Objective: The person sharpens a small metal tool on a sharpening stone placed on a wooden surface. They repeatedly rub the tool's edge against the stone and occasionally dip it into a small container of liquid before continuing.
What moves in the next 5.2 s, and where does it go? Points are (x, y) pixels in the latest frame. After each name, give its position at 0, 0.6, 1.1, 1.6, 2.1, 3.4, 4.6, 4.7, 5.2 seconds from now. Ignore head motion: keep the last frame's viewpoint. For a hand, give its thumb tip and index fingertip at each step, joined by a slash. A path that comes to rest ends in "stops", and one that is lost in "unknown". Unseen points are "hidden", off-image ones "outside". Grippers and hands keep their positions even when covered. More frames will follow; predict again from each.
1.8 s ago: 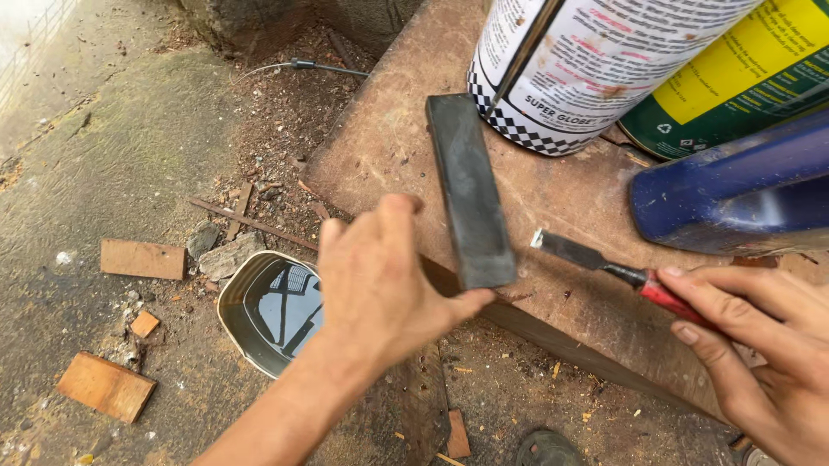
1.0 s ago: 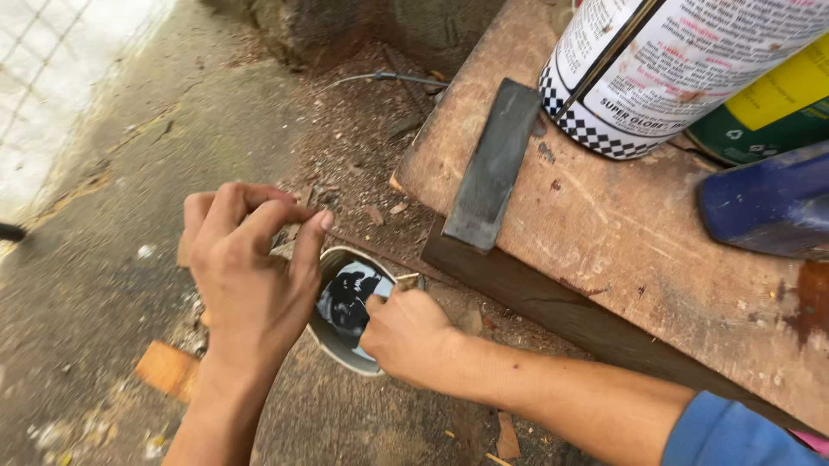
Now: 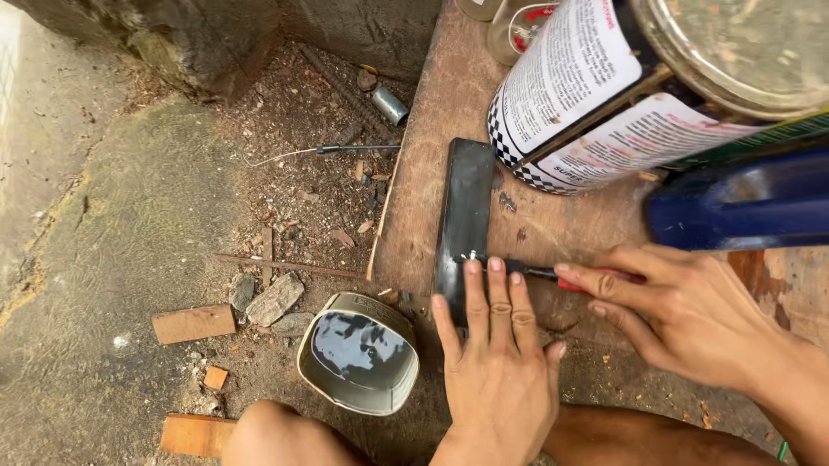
small chisel with red handle: (551, 273) (548, 273) (549, 266) (544, 291) (543, 272) (546, 300) (540, 260) (554, 285) (544, 253)
left hand: (554, 348)/(507, 281) (589, 359)/(509, 285) (621, 351)/(505, 266) (624, 360)/(504, 272) (611, 356)/(499, 280) (633, 381)/(500, 286) (627, 348)/(500, 266) (640, 362)/(506, 268) (621, 343)/(505, 261)
right hand: (604, 318)/(564, 274) (616, 326)/(557, 276) (609, 317)/(561, 269) (609, 318)/(552, 274) (598, 318)/(557, 278) (596, 313)/(549, 275) (601, 306)/(553, 258) (609, 300)/(551, 261) (602, 304)/(559, 257)

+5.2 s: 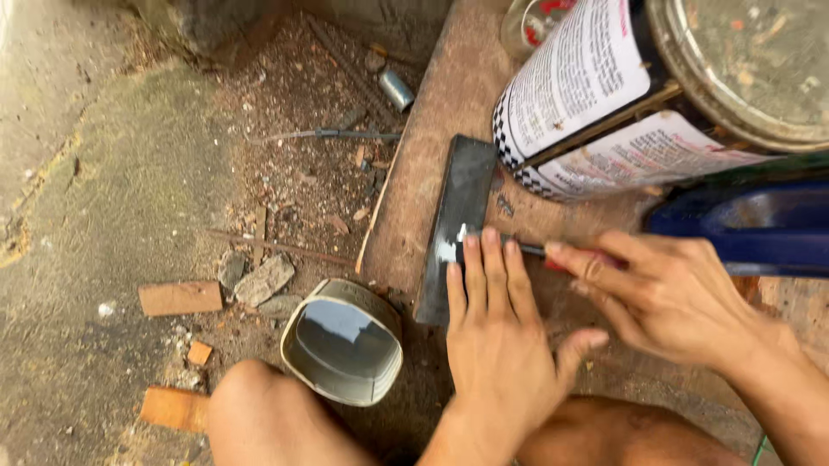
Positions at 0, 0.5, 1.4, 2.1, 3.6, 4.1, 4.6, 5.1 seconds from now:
small chisel with red handle: (541, 252) (545, 292) (541, 274) (558, 239) (544, 313) (550, 272) (546, 261) (545, 271)
left hand: (607, 347)/(503, 257) (611, 359)/(505, 266) (595, 341)/(497, 264) (617, 310)/(504, 207) (503, 412)/(484, 348) (561, 342)/(509, 273) (580, 343)/(503, 263) (607, 366)/(508, 269)
right hand: (592, 306)/(556, 257) (586, 302)/(545, 260) (583, 302)/(546, 264) (593, 288)/(580, 232) (596, 323)/(565, 291) (581, 288)/(573, 266) (580, 282)/(577, 255) (575, 289)/(567, 256)

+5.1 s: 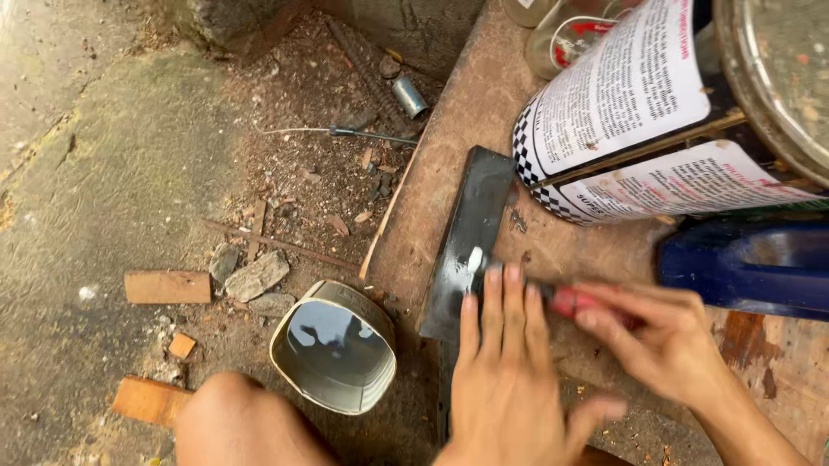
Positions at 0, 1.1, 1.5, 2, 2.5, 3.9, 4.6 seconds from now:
small chisel with red handle: (554, 296) (552, 308) (551, 266) (541, 278) (557, 290) (540, 287) (547, 234)
left hand: (618, 401)/(520, 293) (614, 412)/(518, 278) (558, 351)/(498, 271) (567, 377)/(485, 273) (604, 407)/(508, 270) (592, 384)/(492, 268) (627, 274)/(517, 154)
right hand: (584, 317)/(578, 283) (573, 324)/(565, 285) (577, 284)/(575, 254) (574, 313)/(568, 282) (577, 314)/(566, 281) (565, 310)/(555, 277) (584, 281)/(579, 237)

